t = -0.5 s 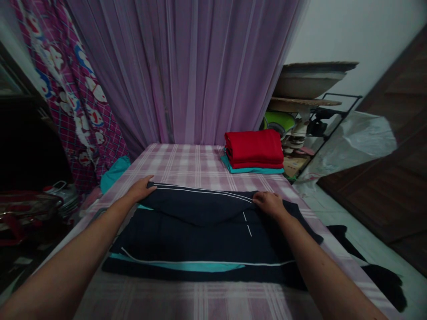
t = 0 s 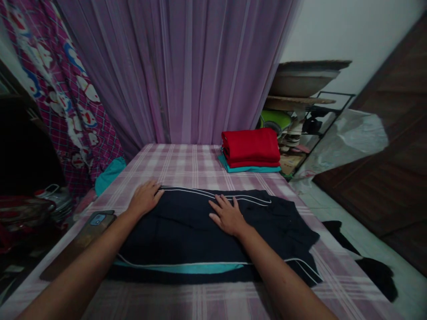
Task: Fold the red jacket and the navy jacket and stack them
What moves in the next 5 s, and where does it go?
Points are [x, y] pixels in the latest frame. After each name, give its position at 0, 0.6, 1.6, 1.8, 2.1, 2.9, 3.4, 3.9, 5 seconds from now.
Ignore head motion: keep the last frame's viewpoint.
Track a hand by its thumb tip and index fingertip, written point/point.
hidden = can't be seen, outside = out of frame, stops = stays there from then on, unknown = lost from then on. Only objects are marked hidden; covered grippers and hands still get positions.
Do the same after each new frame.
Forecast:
left hand: [160, 192]/[159, 184] [161, 193]/[161, 190] [208, 224]/[212, 214] [205, 216]/[211, 215] [210, 232]/[212, 224] [170, 206]/[165, 192] [167, 207]/[162, 192] [168, 206]/[163, 192] [186, 207]/[182, 195]
right hand: [211, 211]/[209, 198] [251, 198]/[252, 191] [245, 197]/[235, 189] [258, 191]/[252, 188] [258, 193]/[251, 192] [209, 199]/[208, 189] [243, 192]/[242, 186] [210, 210]/[208, 198] [192, 215]/[192, 201]

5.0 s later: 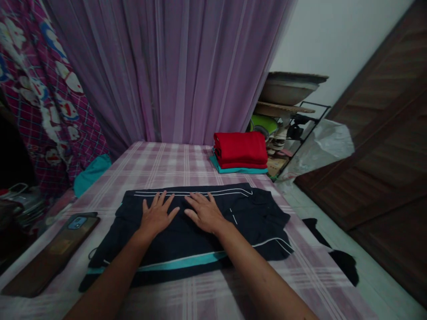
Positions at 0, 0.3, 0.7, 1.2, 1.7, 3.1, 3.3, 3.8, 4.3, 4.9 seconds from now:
left hand: [177, 208]/[173, 195] [177, 208]/[173, 195] [177, 209]/[173, 195] [178, 209]/[174, 196] [155, 203]/[148, 194] [176, 225]/[173, 209] [175, 225]/[173, 209] [176, 225]/[173, 209] [192, 230]/[192, 223] [194, 224]/[196, 224]
right hand: [183, 215]/[183, 201] [223, 199]/[222, 191] [228, 192]/[228, 185] [206, 206]/[205, 195] [205, 207]/[205, 198] [245, 192]/[250, 197] [248, 188]/[249, 189] [246, 192]/[247, 189] [240, 191]/[241, 192] [242, 193]/[243, 197]

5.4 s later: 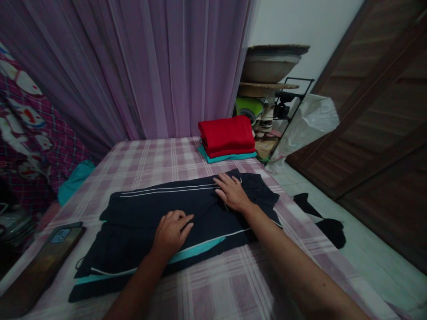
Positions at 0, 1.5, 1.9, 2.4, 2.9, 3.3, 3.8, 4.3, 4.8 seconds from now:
navy jacket with turquoise panels: [195, 220] [193, 221] [192, 222] [188, 227] [192, 223] [195, 219] [194, 222] [188, 215] [187, 217]
left hand: [190, 223]/[193, 217] [148, 204]/[140, 193] [147, 204]/[140, 193] [147, 204]/[140, 193] [147, 204]/[140, 193] [154, 218]/[156, 206] unknown
right hand: [219, 188]/[217, 178] [188, 197]/[189, 186] [206, 188]/[208, 178] [227, 177]/[228, 172] [226, 182]/[227, 174] [230, 207]/[227, 200] [210, 202]/[210, 203] [197, 159]/[198, 152] [212, 185]/[208, 183]

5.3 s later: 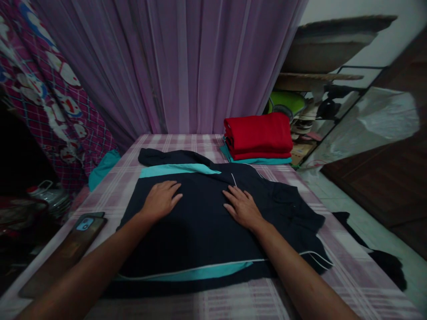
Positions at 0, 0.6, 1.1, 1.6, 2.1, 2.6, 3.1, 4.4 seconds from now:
left hand: [179, 193]/[179, 184] [173, 206]/[173, 192] [174, 206]/[173, 193] [174, 206]/[173, 192] stops
right hand: [228, 202]/[225, 191] [225, 160]/[223, 156] [219, 158]/[221, 157] [208, 167]/[204, 163] [216, 173]/[214, 169] [241, 184]/[242, 176] [261, 174]/[261, 173] [230, 165]/[229, 163]

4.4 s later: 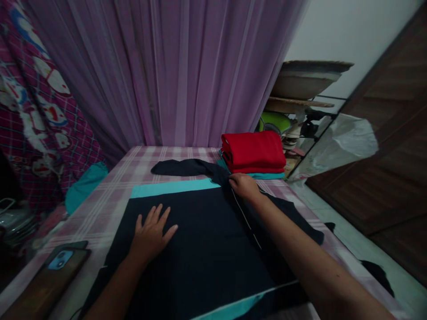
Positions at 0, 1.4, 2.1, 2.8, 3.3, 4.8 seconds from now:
navy jacket with turquoise panels: [207, 242] [206, 255] [211, 258] [220, 260] [216, 257] [219, 254]
left hand: [173, 226]/[168, 209] [121, 230]/[130, 222] [190, 204]/[200, 193] [189, 257]/[189, 256] [160, 220]/[163, 207] [169, 240]/[161, 218]

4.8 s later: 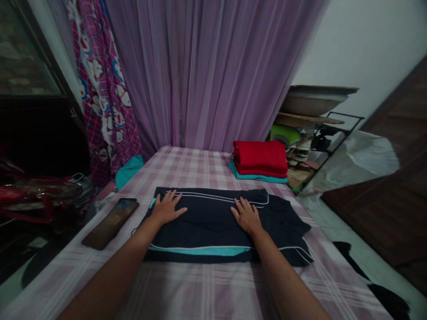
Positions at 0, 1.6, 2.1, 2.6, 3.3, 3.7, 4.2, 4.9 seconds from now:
navy jacket with turquoise panels: [220, 226] hidden [244, 225] [245, 222] [229, 227] [206, 215] [207, 215] [208, 221]
right hand: [232, 208]/[234, 199] [236, 231]/[230, 221] [258, 229]/[253, 220] [243, 236]/[237, 229] [277, 220]/[273, 208] [232, 181]/[231, 173] [238, 282]/[231, 241] [258, 244]/[248, 238]

